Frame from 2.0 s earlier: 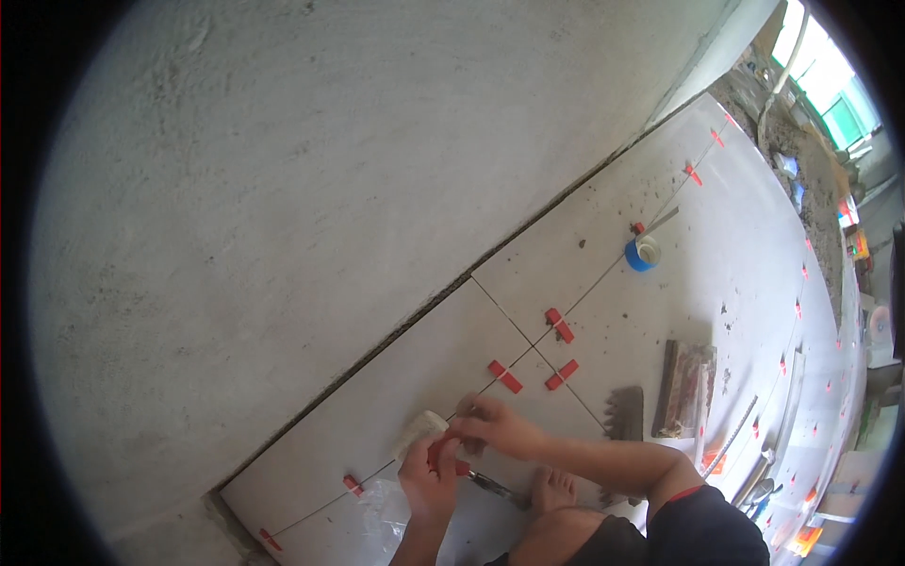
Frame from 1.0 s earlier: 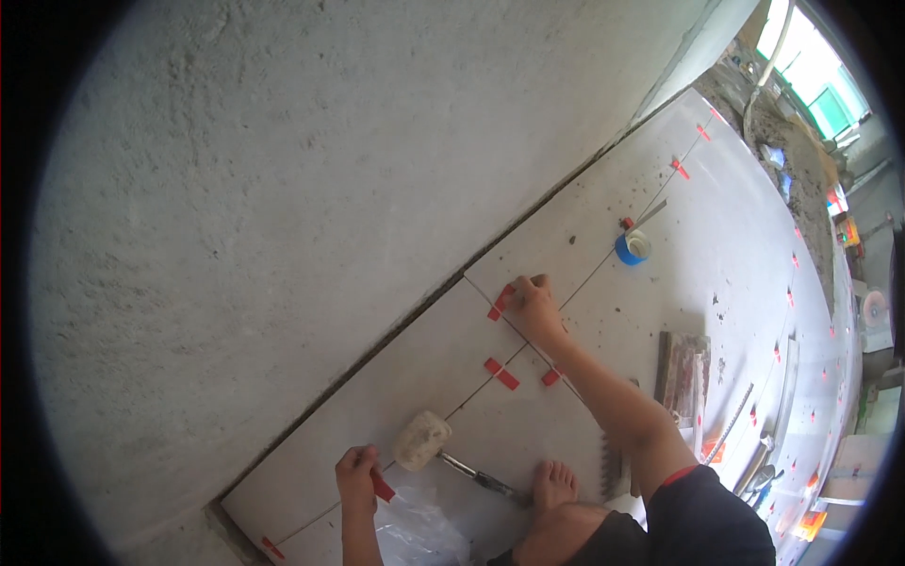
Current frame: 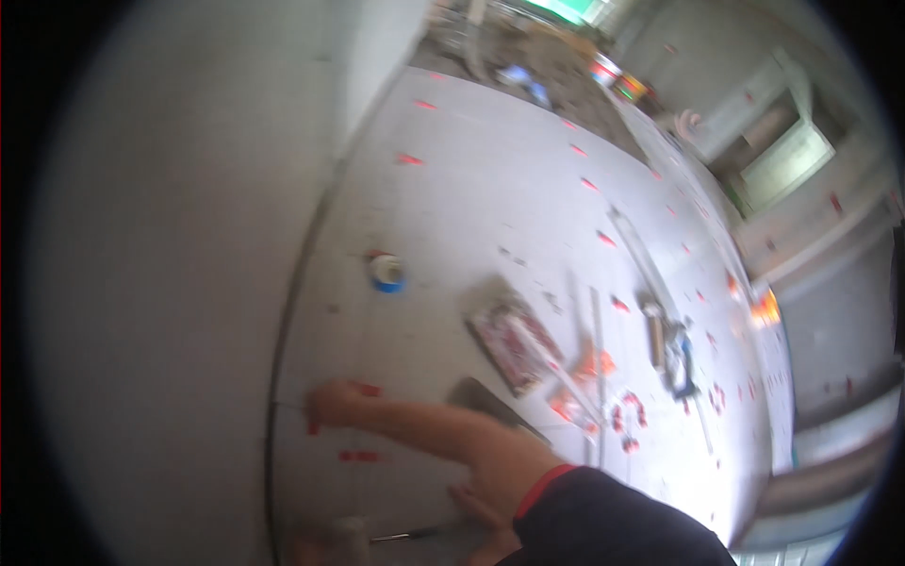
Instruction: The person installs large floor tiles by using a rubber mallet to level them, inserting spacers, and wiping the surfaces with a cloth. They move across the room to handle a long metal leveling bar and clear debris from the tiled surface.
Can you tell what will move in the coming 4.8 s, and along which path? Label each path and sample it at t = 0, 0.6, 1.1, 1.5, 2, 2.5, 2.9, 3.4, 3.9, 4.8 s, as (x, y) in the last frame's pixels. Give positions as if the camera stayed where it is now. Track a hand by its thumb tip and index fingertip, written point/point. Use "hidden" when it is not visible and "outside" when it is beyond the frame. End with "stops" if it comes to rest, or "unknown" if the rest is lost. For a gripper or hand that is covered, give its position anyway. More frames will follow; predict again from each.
bunch of red tile wedges: hidden hidden hidden hidden (488, 493) (471, 530) (495, 512) (495, 330) (423, 550) (482, 531)
white-headed rubber mallet: (376, 538) (376, 538) (376, 538) (376, 538) (376, 538) (376, 538) (376, 538) (376, 538) (369, 545) (474, 445)
notched trowel with wooden handle: (492, 409) (492, 409) (492, 409) (492, 409) (494, 435) (453, 466) (480, 434) (492, 105) stops
reddish float with long white handle: (515, 341) (515, 341) (515, 341) (515, 341) (515, 341) (514, 347) (528, 362) (473, 156) stops
orange and clear plastic bag: (583, 385) (583, 385) (583, 385) (595, 379) (636, 374) (575, 385) (577, 428) (558, 278) (606, 446) (644, 420)
long thin metal ruler: (600, 389) (600, 389) (644, 449) (629, 415) (629, 415) (629, 415) (629, 415) (629, 415) (629, 415) (649, 417)
left hand: (324, 530)/(299, 524) (358, 515)/(336, 503) (361, 510)/(340, 503) (339, 504)/(321, 501) (500, 458)/(491, 469) (468, 501)/(460, 502) (499, 480)/(486, 482) (503, 290)/(497, 296) (398, 523)/(402, 534) (488, 483)/(487, 501)
right hand: (314, 419)/(323, 414) (605, 485)/(604, 485) (608, 466)/(616, 461) (578, 404)/(585, 409) (608, 427)/(611, 421) (544, 416)/(544, 411) (546, 445)/(548, 460) (567, 286)/(562, 294) (594, 470)/(616, 451) (641, 452)/(639, 453)

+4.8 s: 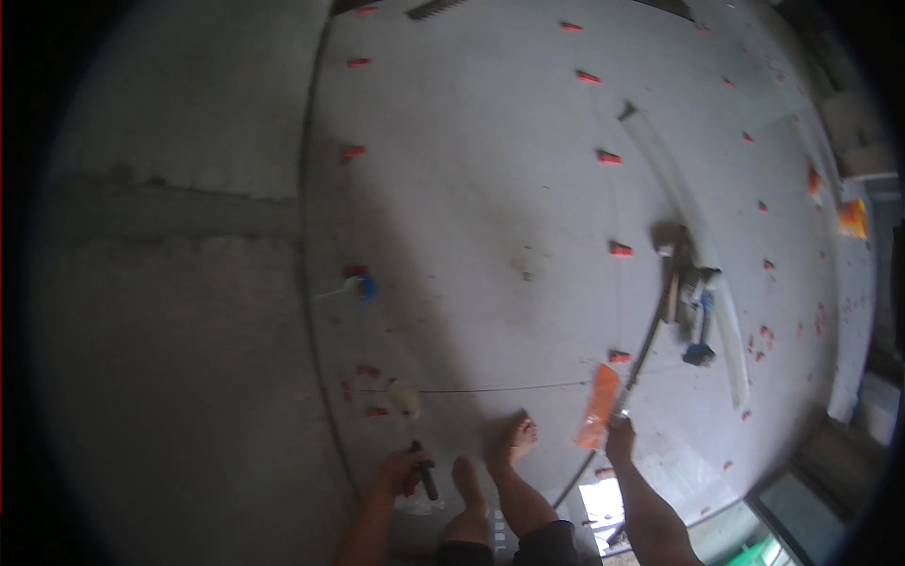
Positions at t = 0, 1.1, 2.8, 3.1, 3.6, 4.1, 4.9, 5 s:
bunch of red tile wedges: (412, 483) (315, 368) outside outside outside hidden hidden hidden
white-headed rubber mallet: (412, 429) (346, 305) outside outside outside (539, 38) (552, 28) (542, 21)
orange and clear plastic bag: (601, 406) (575, 376) outside outside stops
long thin metal ruler: (629, 389) (605, 305) (517, 25) stops
left hand: (424, 451)/(425, 461) (336, 344)/(327, 342) outside outside outside (541, 40)/(532, 45) (534, 18)/(530, 21) (525, 12)/(521, 15)
right hand: (613, 422)/(615, 418) (604, 419)/(608, 413) (530, 12)/(539, 22) (554, 2)/(562, 17) (598, 7)/(603, 20) (671, 14)/(668, 23) (698, 22)/(701, 30) (693, 18)/(695, 25)

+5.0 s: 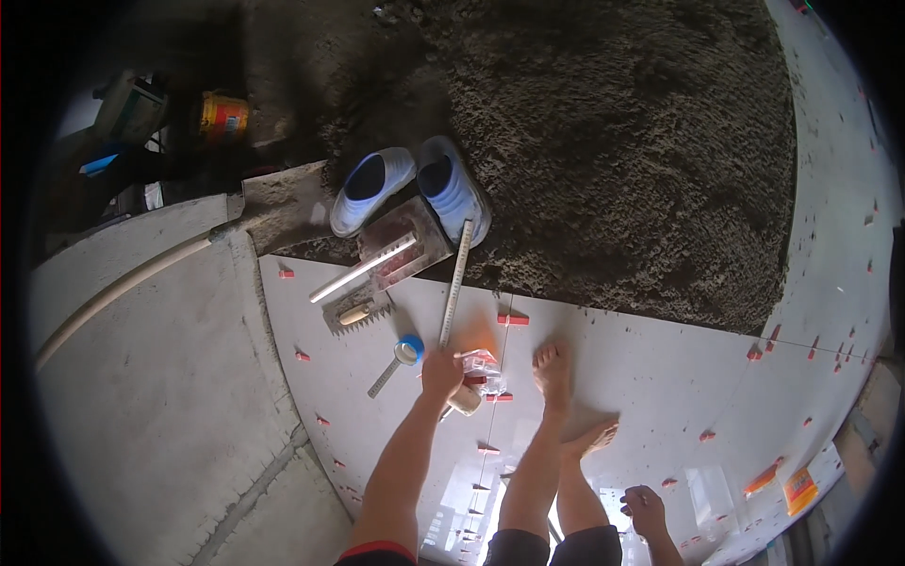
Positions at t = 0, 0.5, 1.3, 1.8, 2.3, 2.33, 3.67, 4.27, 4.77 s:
reddish float with long white handle: (402, 242) (416, 239) (535, 348) (718, 410) (760, 424) stops
left hand: (457, 357)/(454, 354) (374, 275)/(359, 258) (531, 433)/(519, 411) (614, 476)/(612, 463) (486, 498)/(482, 495) (490, 502)/(486, 500) (461, 547)/(454, 537) (499, 555)/(483, 530) (688, 565)/(686, 547)
right hand: (631, 495)/(628, 496) (636, 519)/(636, 518) (531, 500)/(530, 482) (679, 506)/(678, 502) (715, 451)/(711, 455) (707, 452)/(704, 455) outside outside outside

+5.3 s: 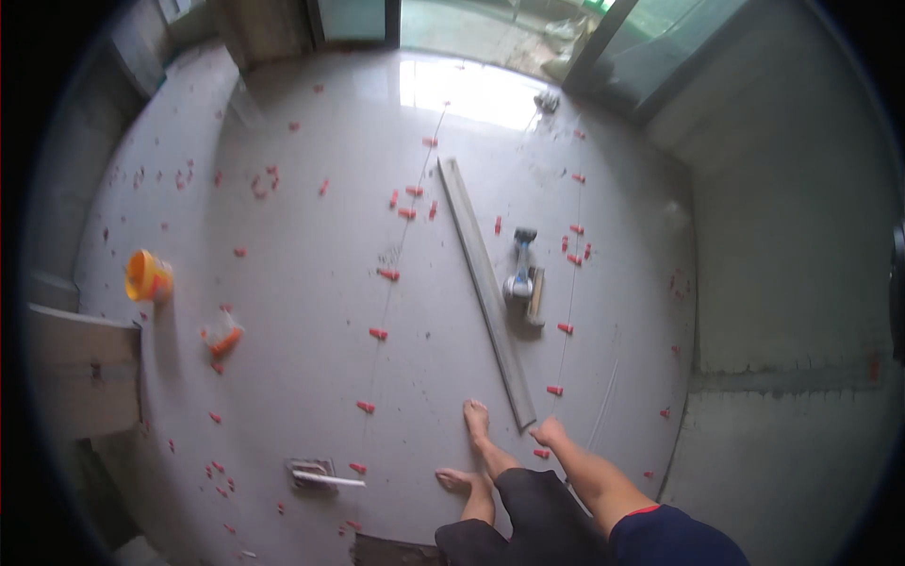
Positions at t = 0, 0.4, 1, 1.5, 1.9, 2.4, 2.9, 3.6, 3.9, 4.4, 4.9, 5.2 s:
long aluminium leveling bar: (485, 290) (485, 290) (512, 299) (601, 178) (598, 161) (610, 231) (596, 183) (580, 176) (574, 218) (583, 199) (588, 190) (608, 237)
crumpled grey cloth: (546, 102) (546, 102) (546, 102) (546, 102) (556, 91) (559, 148) (559, 106) (550, 94) (538, 128) (540, 119) (554, 112) (570, 146)
left hand: outside outside (464, 545)/(441, 541) (462, 515)/(438, 512) (482, 478)/(453, 475) (479, 468)/(456, 468) (451, 469)/(436, 471) (455, 471)/(437, 473) (467, 456)/(452, 462) (466, 458)/(451, 466) (458, 446)/(443, 453) (450, 445)/(434, 452)
right hand: (525, 429)/(546, 426) (506, 389)/(531, 367) (537, 403)/(566, 374) (605, 230)/(620, 219) (605, 196)/(616, 185) (623, 347)/(632, 324) (596, 241)/(610, 225) (583, 232)/(595, 215) (589, 322)/(601, 295) (588, 287)/(601, 263) (588, 251)/(603, 233) (604, 357)/(618, 330)

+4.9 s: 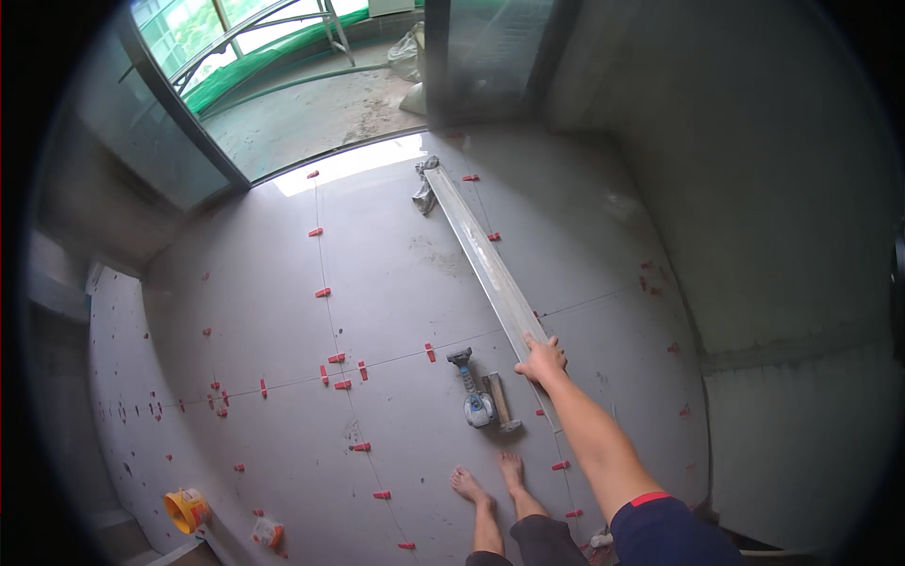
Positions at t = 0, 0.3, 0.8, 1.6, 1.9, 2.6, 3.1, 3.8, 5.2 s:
long aluminium leveling bar: (498, 283) (539, 348) (494, 338) (503, 341) (543, 399) (552, 401) (509, 347) (619, 407) (618, 286)
crumpled grey cloth: (426, 185) (457, 230) (428, 214) (421, 247) (444, 284) (472, 259) (419, 242) (546, 286) (566, 188)
right hand: (522, 375)/(532, 336) (576, 478)/(585, 437) (531, 454)/(538, 414) (551, 466)/(559, 423) (600, 522)/(607, 482) (592, 505)/(597, 463) (551, 452)/(554, 411) (635, 516)/(648, 478) (607, 353)/(621, 327)

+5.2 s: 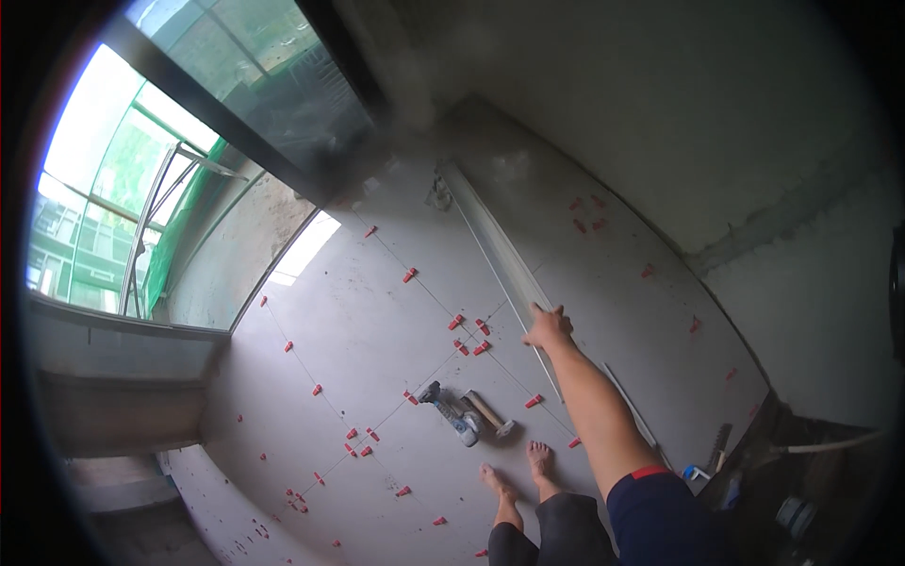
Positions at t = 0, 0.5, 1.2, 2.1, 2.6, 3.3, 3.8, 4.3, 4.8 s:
long aluminium leveling bar: (512, 273) (606, 404) outside outside outside outside outside outside outside
crumpled grey cloth: (440, 191) (508, 265) (579, 424) outside outside outside outside outside outside
left hand: outside (468, 561)/(467, 559) (408, 510)/(404, 515) (540, 518)/(534, 516) (604, 528)/(601, 527) (617, 552)/(618, 553) outside outside outside
right hand: (530, 346)/(539, 309) (634, 523)/(646, 480) outside outside outside outside outside outside outside

